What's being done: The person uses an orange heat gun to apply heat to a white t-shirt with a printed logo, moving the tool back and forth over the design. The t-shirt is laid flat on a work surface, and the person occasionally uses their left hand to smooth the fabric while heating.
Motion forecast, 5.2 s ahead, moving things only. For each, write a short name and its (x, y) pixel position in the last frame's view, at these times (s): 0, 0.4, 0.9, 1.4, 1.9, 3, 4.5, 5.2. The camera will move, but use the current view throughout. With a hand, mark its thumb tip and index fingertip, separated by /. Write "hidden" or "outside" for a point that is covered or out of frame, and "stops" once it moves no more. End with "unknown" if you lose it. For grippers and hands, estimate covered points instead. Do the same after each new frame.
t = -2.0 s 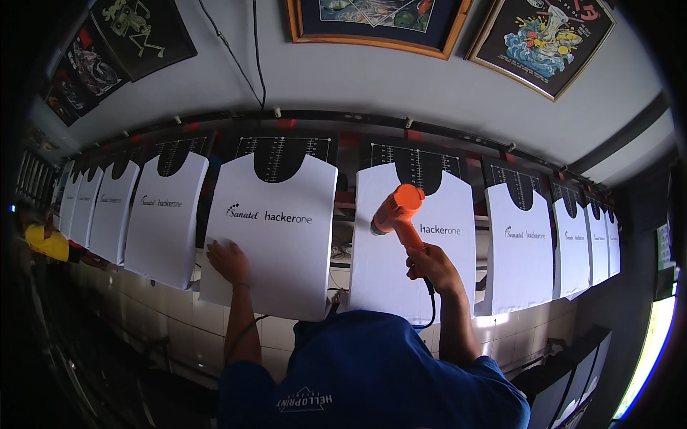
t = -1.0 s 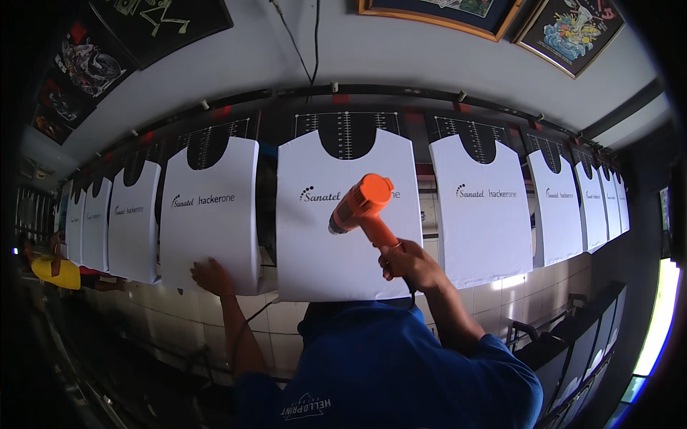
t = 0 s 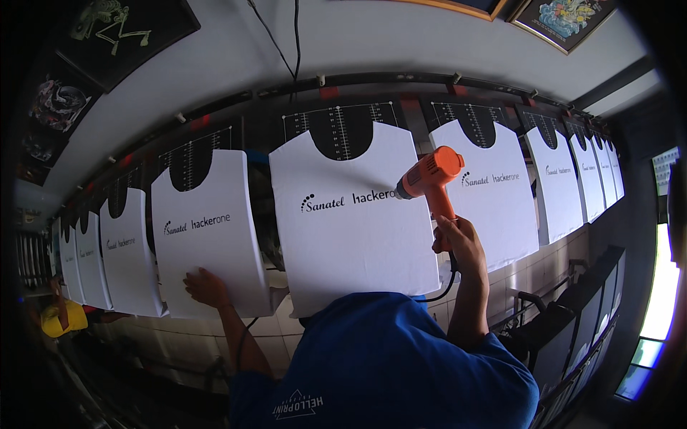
orange heat gun: (433, 178) (436, 177) (434, 178) (435, 180) (432, 180) (414, 181) (394, 173) (431, 178)
right hand: (439, 217)/(435, 225) (441, 216)/(438, 225) (438, 215)/(434, 224) (441, 220)/(438, 229) (436, 220)/(433, 228) (424, 222)/(421, 225) (407, 215)/(407, 221) (437, 218)/(435, 223)

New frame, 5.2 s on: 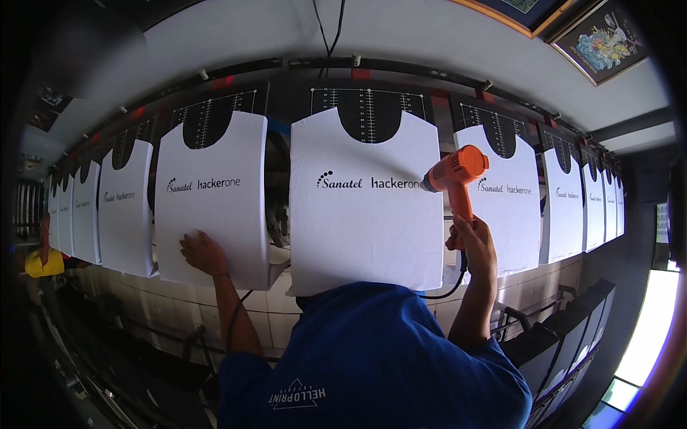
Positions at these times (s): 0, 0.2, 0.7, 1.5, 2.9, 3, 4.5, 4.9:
orange heat gun: (455, 176) (442, 174) (413, 174) (404, 171) (405, 173) (398, 173) (374, 171) (366, 169)
right hand: (456, 215)/(451, 221) (447, 216)/(440, 219) (425, 218)/(422, 220) (405, 215)/(401, 222) (401, 216)/(400, 224) (396, 215)/(395, 224) (378, 217)/(379, 223) (367, 216)/(370, 221)

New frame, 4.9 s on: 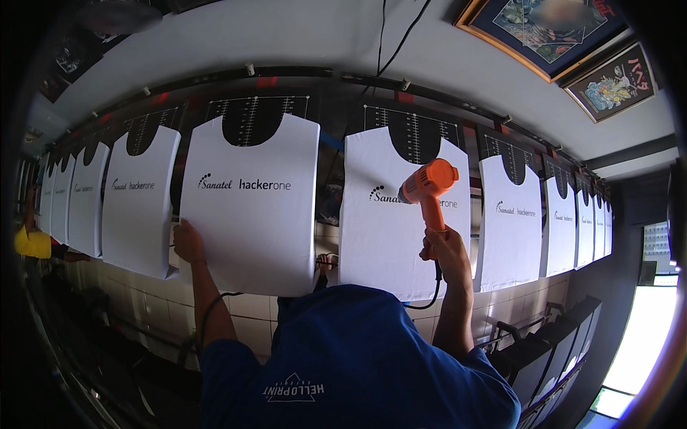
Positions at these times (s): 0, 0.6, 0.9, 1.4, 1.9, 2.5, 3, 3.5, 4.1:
orange heat gun: (428, 188) (419, 188) (418, 186) (407, 186) (404, 184) (402, 180) (395, 185) (401, 177) (411, 176)
right hand: (429, 228)/(425, 233) (426, 228)/(423, 235) (422, 228)/(418, 234) (417, 226)/(412, 230) (413, 225)/(410, 230) (408, 221)/(405, 226) (406, 227)/(402, 231) (405, 219)/(403, 225) (415, 214)/(412, 222)

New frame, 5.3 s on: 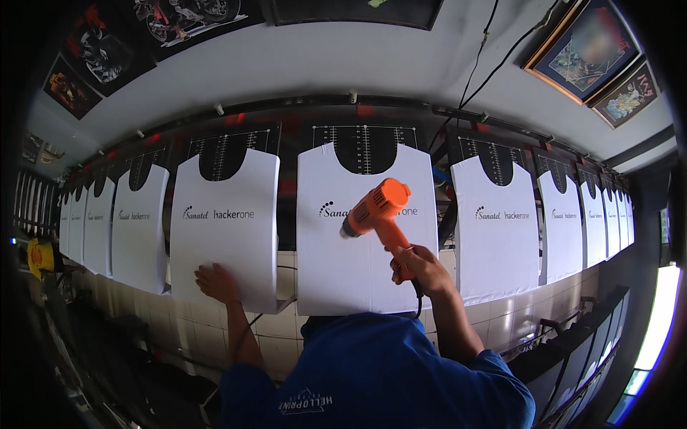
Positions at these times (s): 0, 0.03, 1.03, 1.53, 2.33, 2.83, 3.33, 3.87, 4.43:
orange heat gun: (378, 212) (382, 208) (439, 200) (439, 197) (435, 199) (425, 200) (421, 198) (416, 197) (409, 196)
left hand: (214, 266)/(198, 268) (214, 265)/(198, 268) (216, 255)/(200, 255) stops
right hand: (398, 249)/(391, 255) (398, 245)/(391, 251) (443, 236)/(439, 244) (441, 234)/(437, 241) (440, 238)/(436, 244) (434, 237)/(428, 240) (427, 236)/(422, 238) (425, 236)/(421, 239) (416, 235)/(414, 239)

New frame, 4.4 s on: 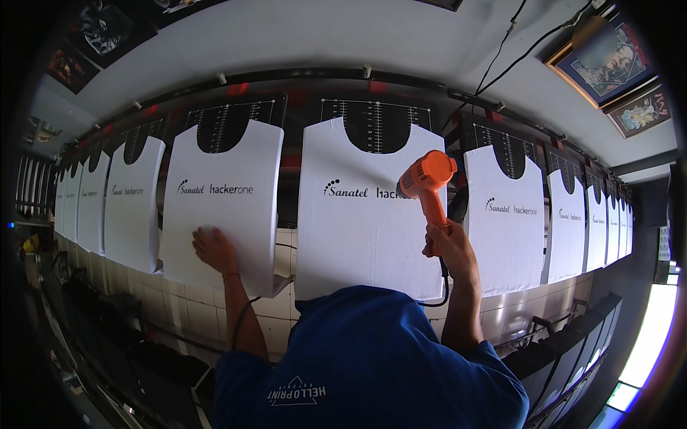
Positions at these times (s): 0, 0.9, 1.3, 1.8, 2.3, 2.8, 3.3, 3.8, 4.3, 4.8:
orange heat gun: (427, 180) (418, 182) (416, 180) (409, 179) (403, 177) (400, 167) (388, 179) (382, 173) (380, 183) (380, 181)
right hand: (431, 223)/(427, 227) (430, 224)/(425, 228) (426, 223)/(421, 227) (421, 223)/(418, 226) (412, 222)/(410, 227) (406, 211)/(404, 218) (386, 221)/(382, 231) (377, 216)/(375, 224) (378, 221)/(378, 231) (376, 223)/(377, 232)

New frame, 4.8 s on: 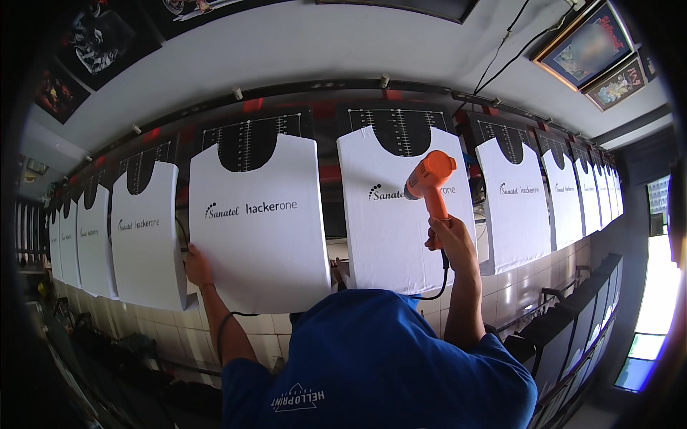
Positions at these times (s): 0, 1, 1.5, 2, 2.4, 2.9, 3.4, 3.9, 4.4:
orange heat gun: (430, 180) (416, 182) (411, 180) (403, 179) (399, 177) (394, 174) (388, 179) (391, 173) (398, 169)
left hand: (191, 245)/(195, 253) (191, 244)/(196, 252) (191, 244)/(196, 252) (192, 244)/(196, 252) (191, 244)/(196, 252) (191, 245)/(196, 253) (192, 244)/(196, 254) (200, 249)/(193, 254) (211, 255)/(194, 257)
right hand: (434, 216)/(431, 225) (427, 216)/(422, 222) (418, 217)/(416, 226) (411, 218)/(410, 225) (408, 217)/(407, 223) (405, 212)/(405, 220) (403, 220)/(401, 224) (401, 215)/(401, 220) (407, 206)/(406, 215)

